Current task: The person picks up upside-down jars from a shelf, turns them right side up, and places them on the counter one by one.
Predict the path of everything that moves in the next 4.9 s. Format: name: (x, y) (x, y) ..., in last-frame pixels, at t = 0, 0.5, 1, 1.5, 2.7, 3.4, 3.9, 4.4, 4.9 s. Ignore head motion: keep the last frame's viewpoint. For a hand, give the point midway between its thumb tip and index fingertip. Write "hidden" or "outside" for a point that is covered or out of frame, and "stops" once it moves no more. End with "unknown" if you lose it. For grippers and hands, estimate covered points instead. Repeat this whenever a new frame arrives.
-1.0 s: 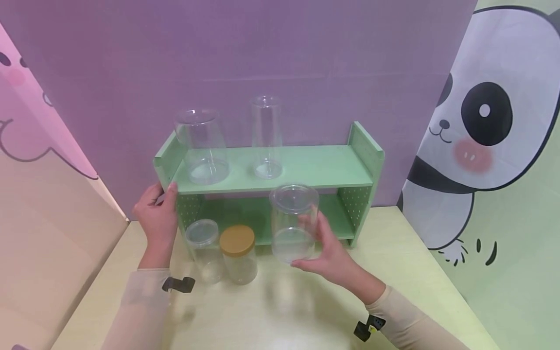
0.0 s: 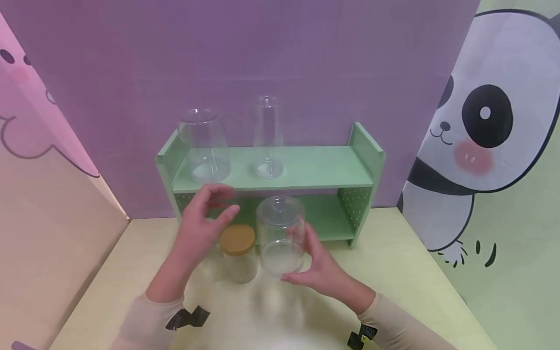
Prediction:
wide clear plastic jar with clear lid: (282, 236) (277, 243) (274, 239) (270, 232) (283, 233) (289, 236) (291, 243) (292, 249) (294, 249)
left hand: (228, 198) (269, 217) (264, 214) (251, 207) (245, 230) (257, 249) (270, 263) (281, 267) (280, 266)
right hand: (281, 244) (276, 250) (278, 249) (281, 248) (303, 226) (309, 215) (302, 216) (290, 225) (292, 224)

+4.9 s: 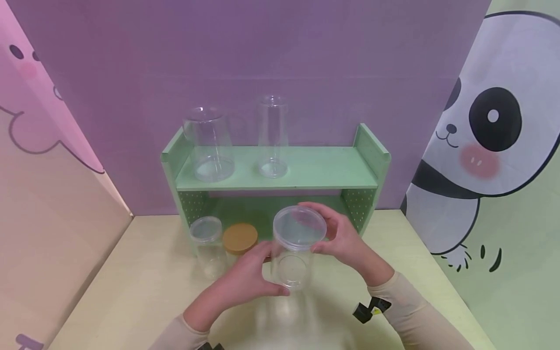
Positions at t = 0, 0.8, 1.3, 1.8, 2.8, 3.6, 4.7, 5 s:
wide clear plastic jar with clear lid: (297, 249) (298, 250) (300, 250) (299, 249) (282, 251) (279, 254) stops
left hand: (282, 266) (195, 199) (166, 178) (172, 175) stops
right hand: (295, 224) (296, 225) (298, 225) (297, 225) (278, 231) (274, 237) (281, 228) (288, 217)

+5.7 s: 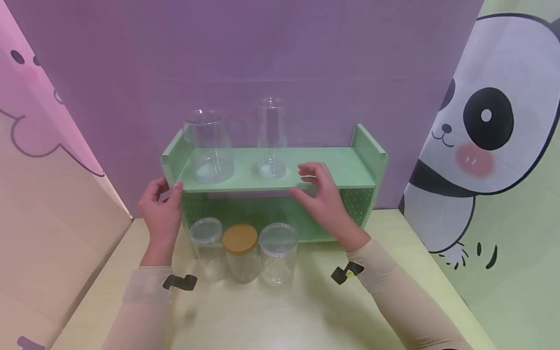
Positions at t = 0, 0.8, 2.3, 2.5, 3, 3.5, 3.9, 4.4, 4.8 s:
tall narrow clear plastic jar: (272, 139) (272, 139) (289, 150) (293, 159) (292, 187) (288, 207) (286, 213) (279, 219) (276, 217)
left hand: (172, 179) (172, 180) (171, 180) (171, 180) (172, 180) (170, 181) (199, 191) (268, 186) (263, 186)
right hand: (286, 179) (272, 155) (280, 168) (284, 177) (284, 203) (281, 221) (280, 226) (276, 234) (280, 234)

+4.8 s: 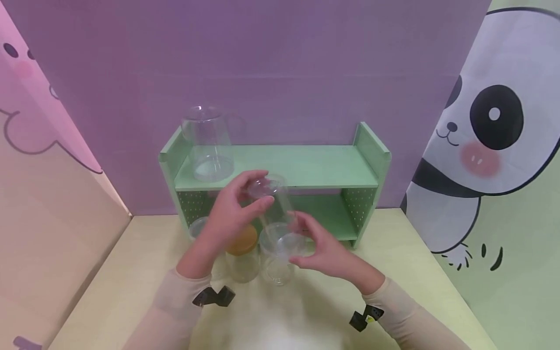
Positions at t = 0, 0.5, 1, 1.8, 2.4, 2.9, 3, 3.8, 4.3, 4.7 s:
tall narrow clear plastic jar: (277, 217) (277, 214) (281, 215) (295, 223) (292, 233) (295, 234) (296, 234) (310, 233) (316, 231) (321, 229)
left hand: (264, 186) (240, 193) (236, 212) (265, 248) (284, 258) (283, 258) (282, 256) (164, 182) (169, 172) (171, 173)
right hand: (280, 234) (295, 222) (305, 210) (306, 192) (286, 201) (289, 202) (290, 201) (302, 202) (309, 201) (313, 200)

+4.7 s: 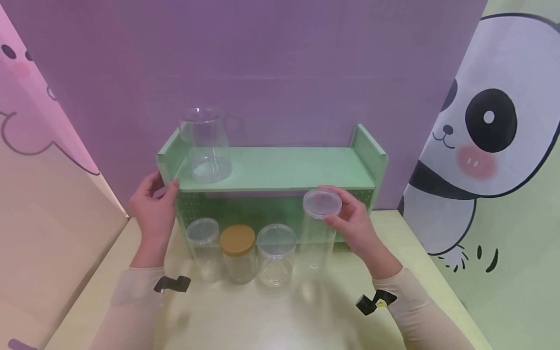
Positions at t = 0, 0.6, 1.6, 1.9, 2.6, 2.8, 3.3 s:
tall narrow clear plastic jar: (318, 230) (314, 239) (308, 245) stops
right hand: (310, 202) (308, 218) (301, 226) (302, 226) (305, 224) (314, 221) (342, 208)

